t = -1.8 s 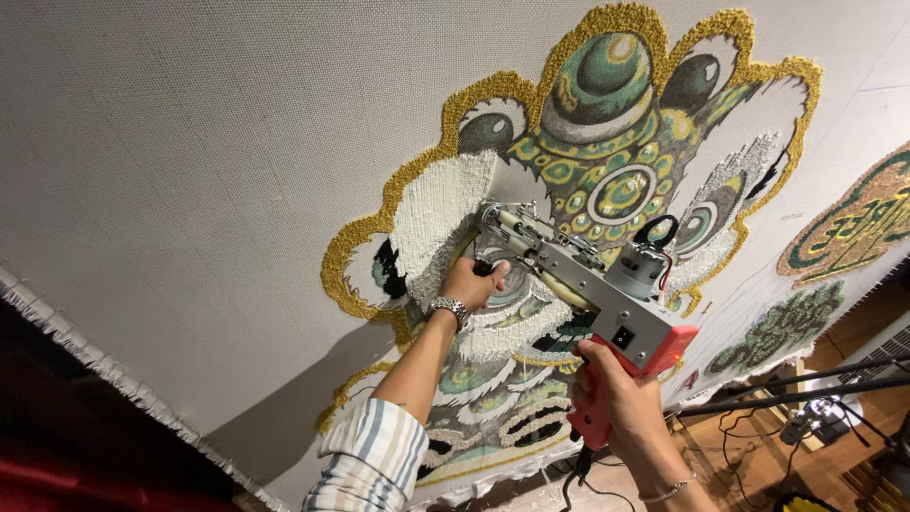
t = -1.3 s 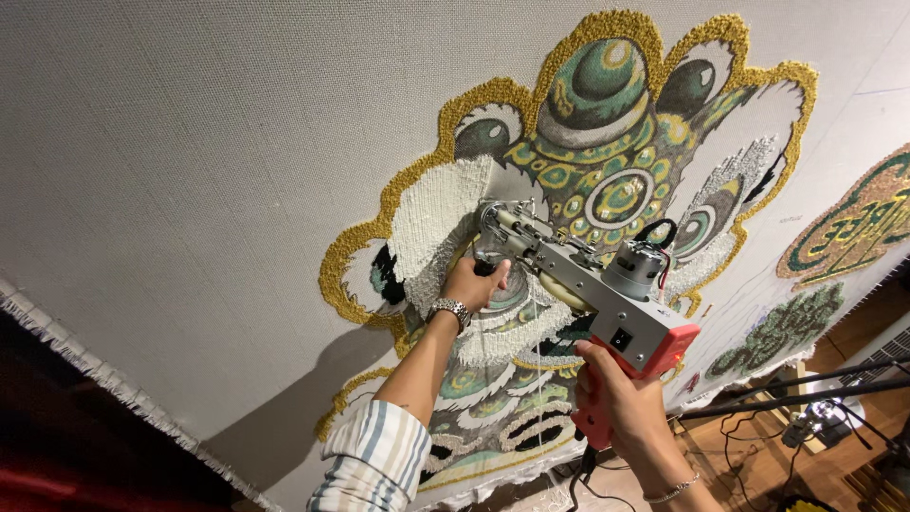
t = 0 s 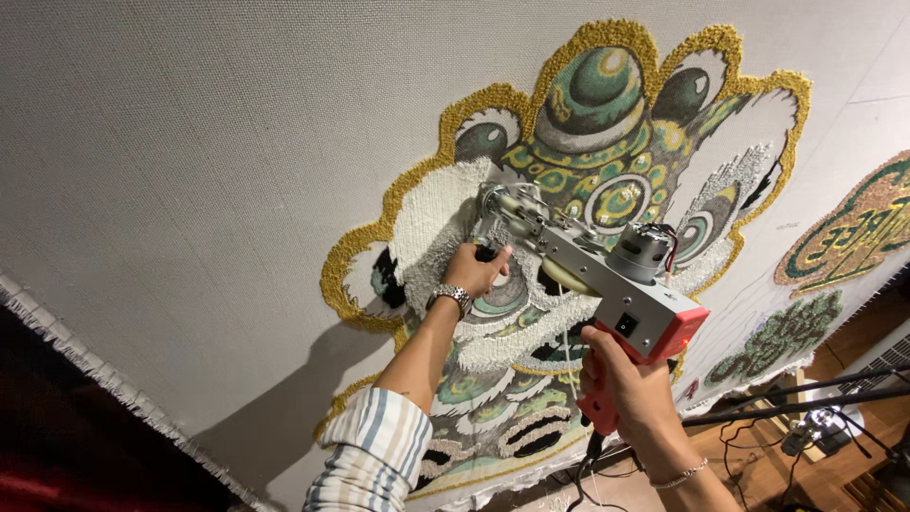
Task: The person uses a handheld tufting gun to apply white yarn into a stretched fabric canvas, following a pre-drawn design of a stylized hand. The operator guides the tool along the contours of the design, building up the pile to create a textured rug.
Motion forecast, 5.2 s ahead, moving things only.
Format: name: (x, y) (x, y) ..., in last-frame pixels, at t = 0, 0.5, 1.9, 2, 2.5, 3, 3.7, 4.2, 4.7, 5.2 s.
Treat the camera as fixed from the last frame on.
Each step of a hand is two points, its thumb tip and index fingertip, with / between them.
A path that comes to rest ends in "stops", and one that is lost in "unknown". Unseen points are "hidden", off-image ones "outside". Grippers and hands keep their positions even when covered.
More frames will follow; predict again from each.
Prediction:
silver and red tufting gun: (603, 280) (605, 277) (619, 265) (621, 265) (635, 268) (703, 295) (749, 362) (697, 374) (687, 371) (672, 381)
left hand: (512, 250)/(498, 273) (514, 245)/(506, 275) (518, 231)/(508, 261) (519, 229)/(508, 260) (535, 235)/(528, 241) (577, 272)/(581, 276) (496, 234)/(510, 187) (482, 235)/(504, 182) (497, 249)/(498, 215) (560, 354)/(551, 350)
right hand: (588, 333)/(595, 343) (595, 334)/(596, 341) (604, 325)/(607, 334) (605, 326)/(606, 334) (623, 334)/(615, 334) (719, 367)/(709, 362) (766, 443)/(713, 412) (705, 441)/(671, 418) (701, 440)/(656, 418) (703, 441)/(670, 451)

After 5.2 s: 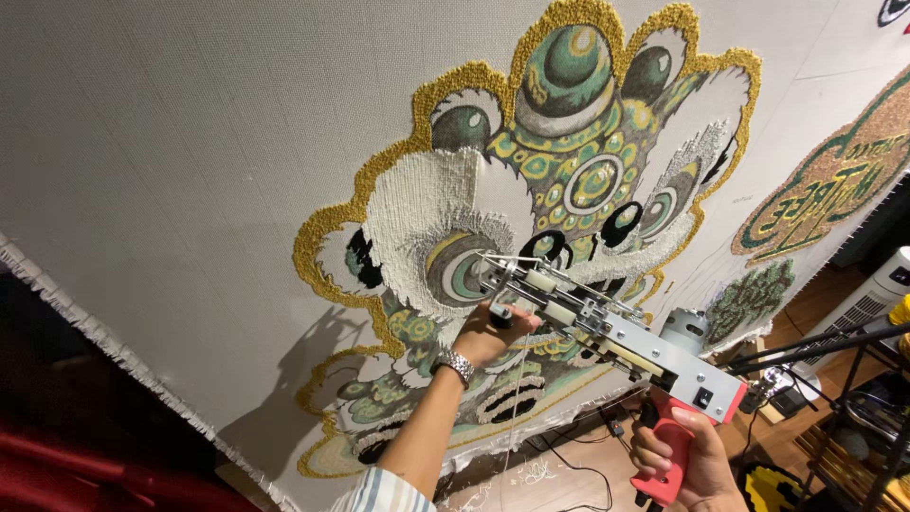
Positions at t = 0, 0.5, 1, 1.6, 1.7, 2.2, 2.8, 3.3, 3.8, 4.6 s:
silver and red tufting gun: (648, 351) (655, 362) (656, 364) (634, 316) (631, 313) (620, 303) (573, 291) (562, 287) (566, 285) (566, 278)
left hand: (540, 328)/(531, 325) (529, 342)/(510, 355) (531, 345)/(521, 351) (506, 298)/(491, 316) (503, 298)/(488, 317) (496, 291)/(481, 317) (460, 270)/(447, 276) (430, 248)/(427, 250) (434, 245)/(430, 247) (441, 247)/(432, 244)
right hand: (677, 408)/(646, 418) (682, 421)/(642, 407) (681, 422)/(658, 417) (640, 373)/(610, 356) (639, 369)/(610, 356) (626, 354)/(599, 346) (560, 338)/(552, 334) (539, 335)/(540, 345) (545, 332)/(547, 339) (553, 332)/(553, 333)

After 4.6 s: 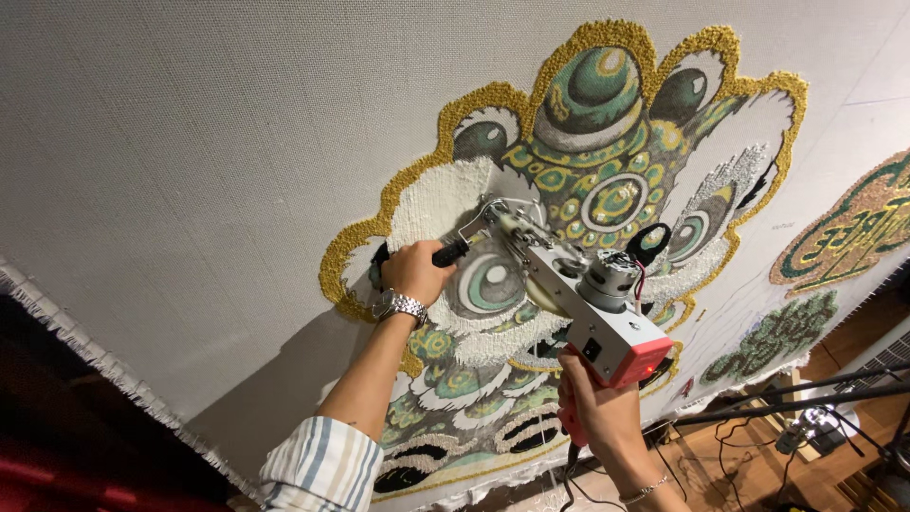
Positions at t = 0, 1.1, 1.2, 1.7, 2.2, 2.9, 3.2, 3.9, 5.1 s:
silver and red tufting gun: (579, 302) (584, 288) (585, 288) (584, 286) (586, 282) (591, 280) (591, 279) (674, 309) (639, 339)
left hand: (454, 265)/(445, 262) (454, 261)/(443, 264) (455, 259)/(444, 260) (453, 256)/(446, 248) (452, 249)/(444, 243) (453, 246)/(446, 239) (453, 245)/(448, 247) (557, 278)/(561, 275) (532, 321)/(531, 327)
right hand: (564, 357)/(564, 358) (571, 347)/(570, 356) (573, 345)/(573, 351) (569, 343)/(571, 353) (568, 340)/(573, 351) (571, 342)/(573, 346) (575, 342)/(573, 343) (678, 386)/(648, 362) (633, 397)/(610, 385)

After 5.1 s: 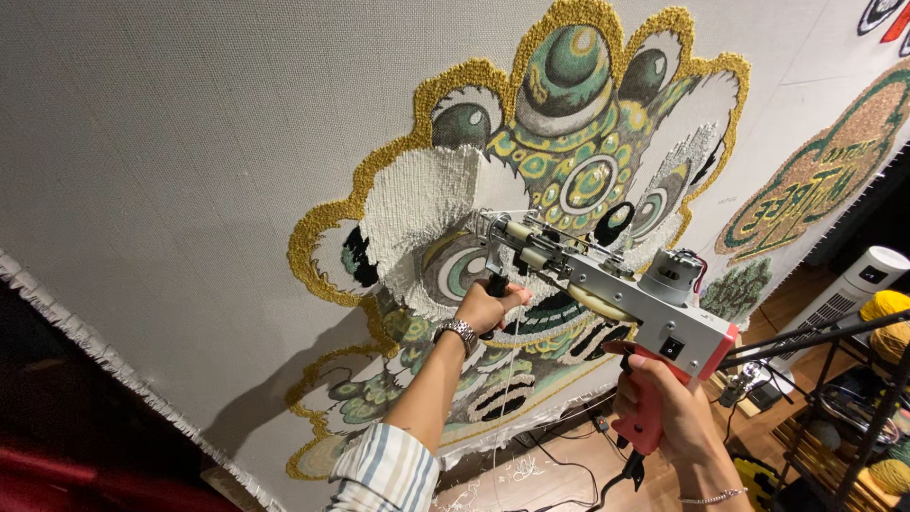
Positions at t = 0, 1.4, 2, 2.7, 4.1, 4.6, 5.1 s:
silver and red tufting gun: (634, 303) (581, 268) (589, 262) (593, 256) (604, 240) (607, 237) (618, 243)
left hand: (526, 293)/(525, 299) (503, 255)/(496, 269) (497, 236)/(504, 239) (497, 233)/(503, 235) (497, 213)/(504, 219) (499, 211)/(503, 217) (518, 227)/(514, 217)
right hand: (635, 358)/(610, 349) (575, 316)/(570, 319) (583, 311)/(578, 314) (590, 307)/(582, 314) (598, 297)/(595, 299) (598, 296)/(598, 298) (611, 309)/(602, 305)

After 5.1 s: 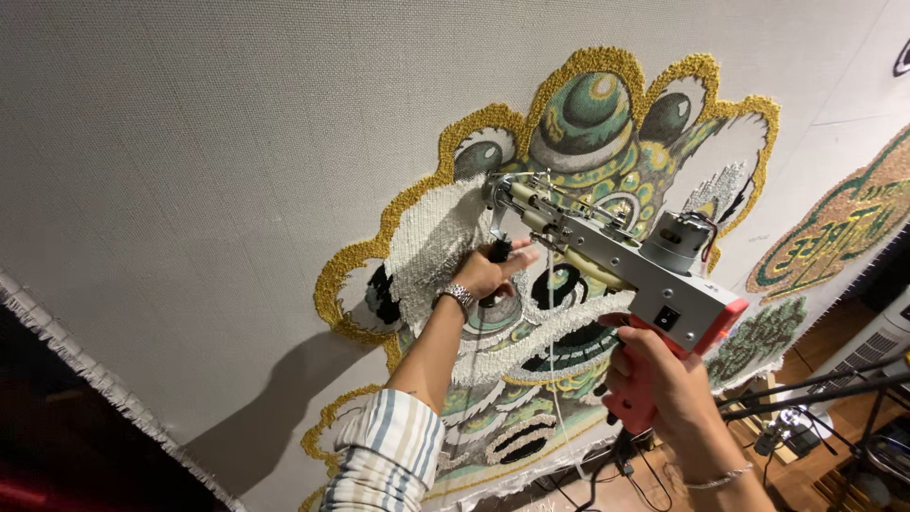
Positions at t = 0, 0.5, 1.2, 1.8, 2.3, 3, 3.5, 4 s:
silver and red tufting gun: (631, 272) (689, 290) (670, 340) (653, 324) (644, 317) (588, 307) (589, 308) (591, 299)
left hand: (534, 255)/(530, 246) (582, 277)/(559, 277) (563, 326)/(564, 327) (546, 324)/(545, 330) (538, 327)/(538, 332) (524, 292)/(522, 296) (515, 279)/(514, 290) (516, 271)/(514, 277)
right hand: (626, 333)/(618, 330) (708, 358)/(672, 342) (686, 395)/(674, 394) (663, 374)/(637, 371) (653, 366)/(623, 363) (585, 352)/(576, 344) (585, 354)/(583, 355) (588, 344)/(583, 348)

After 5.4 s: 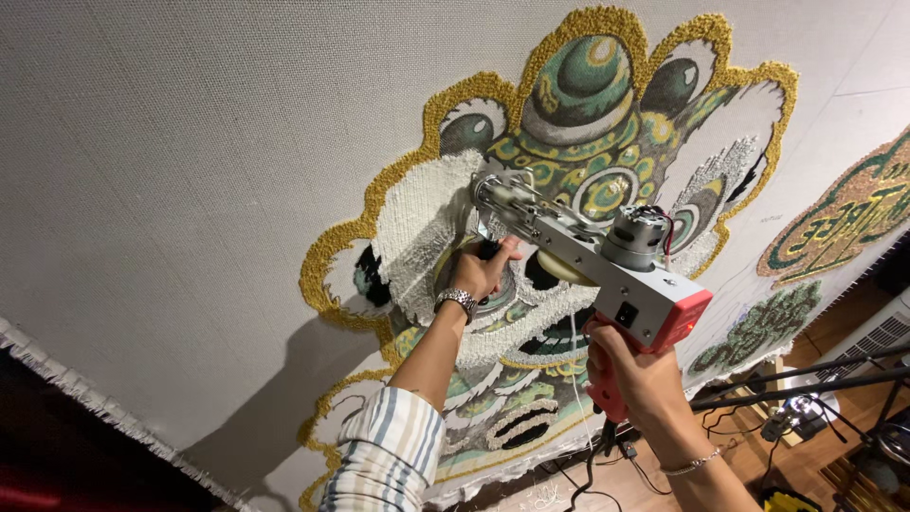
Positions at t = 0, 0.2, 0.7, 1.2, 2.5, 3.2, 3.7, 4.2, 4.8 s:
silver and red tufting gun: (600, 270) (603, 268) (614, 258) (632, 267) (671, 330) (648, 312) (614, 295) (595, 290) (603, 281)
left hand: (513, 241)/(517, 260) (513, 236)/(517, 250) (516, 223)/(521, 241) (532, 241)/(528, 234) (551, 317)/(551, 324) (533, 312)/(532, 318) (524, 290)/(520, 299) (506, 265)/(497, 274) (508, 258)/(486, 271)
right hand: (596, 328)/(594, 332) (598, 325)/(594, 330) (608, 321)/(606, 319) (626, 333)/(605, 317) (686, 397)/(653, 387) (658, 371)/(621, 362) (613, 353)/(603, 348) (588, 345)/(583, 351) (596, 336)/(582, 339)

